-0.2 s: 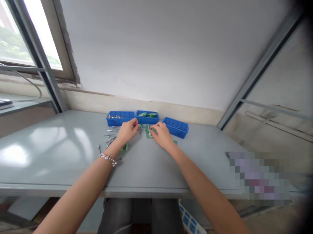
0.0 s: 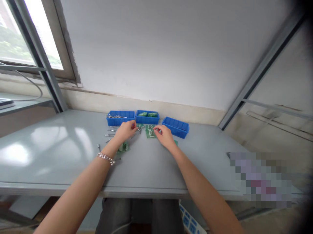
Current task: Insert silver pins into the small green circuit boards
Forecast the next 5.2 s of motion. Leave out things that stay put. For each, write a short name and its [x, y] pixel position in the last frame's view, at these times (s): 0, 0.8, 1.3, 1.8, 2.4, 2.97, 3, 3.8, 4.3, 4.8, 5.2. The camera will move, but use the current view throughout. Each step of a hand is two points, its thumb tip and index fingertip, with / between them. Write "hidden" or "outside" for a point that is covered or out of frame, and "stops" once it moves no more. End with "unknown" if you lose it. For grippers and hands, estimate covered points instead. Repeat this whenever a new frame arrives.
left hand: [138, 128]/[135, 129] [136, 134]/[139, 133] [144, 138]/[149, 136] [147, 135]/[147, 129] [152, 137]/[146, 138] [151, 133]/[146, 137] [151, 133]/[146, 137] [149, 131]/[144, 137] [151, 133]/[148, 136] stops
right hand: [156, 131]/[153, 130] [156, 137]/[154, 134] [157, 134]/[154, 132] [154, 136]/[151, 130] [155, 132]/[156, 125] [151, 135]/[151, 136] stops

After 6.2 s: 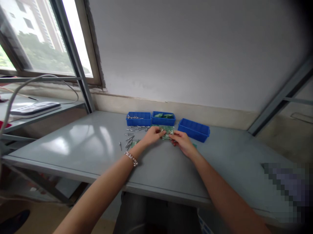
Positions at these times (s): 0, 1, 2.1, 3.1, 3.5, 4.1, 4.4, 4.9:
right hand: [169, 135]/[168, 135] [170, 133]/[171, 136] [172, 132]/[172, 133] [174, 131]/[172, 128] [169, 133]/[169, 136] stops

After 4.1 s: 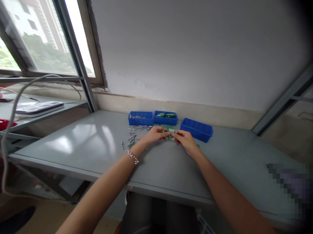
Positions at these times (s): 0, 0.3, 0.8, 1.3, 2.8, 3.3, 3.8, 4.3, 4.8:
left hand: [171, 133]/[168, 136] [171, 133]/[166, 136] [170, 133]/[165, 136] [171, 132]/[168, 134] [165, 123]/[162, 135] [162, 121]/[168, 136] [169, 131]/[165, 134] [169, 131]/[165, 135] [171, 137]/[167, 138]
right hand: [172, 133]/[172, 136] [171, 134]/[173, 137] [171, 133]/[172, 137] [171, 134]/[173, 138] [174, 131]/[177, 135] [171, 133]/[173, 135] [175, 135]/[171, 127] [170, 134]/[172, 138] [171, 136]/[172, 137]

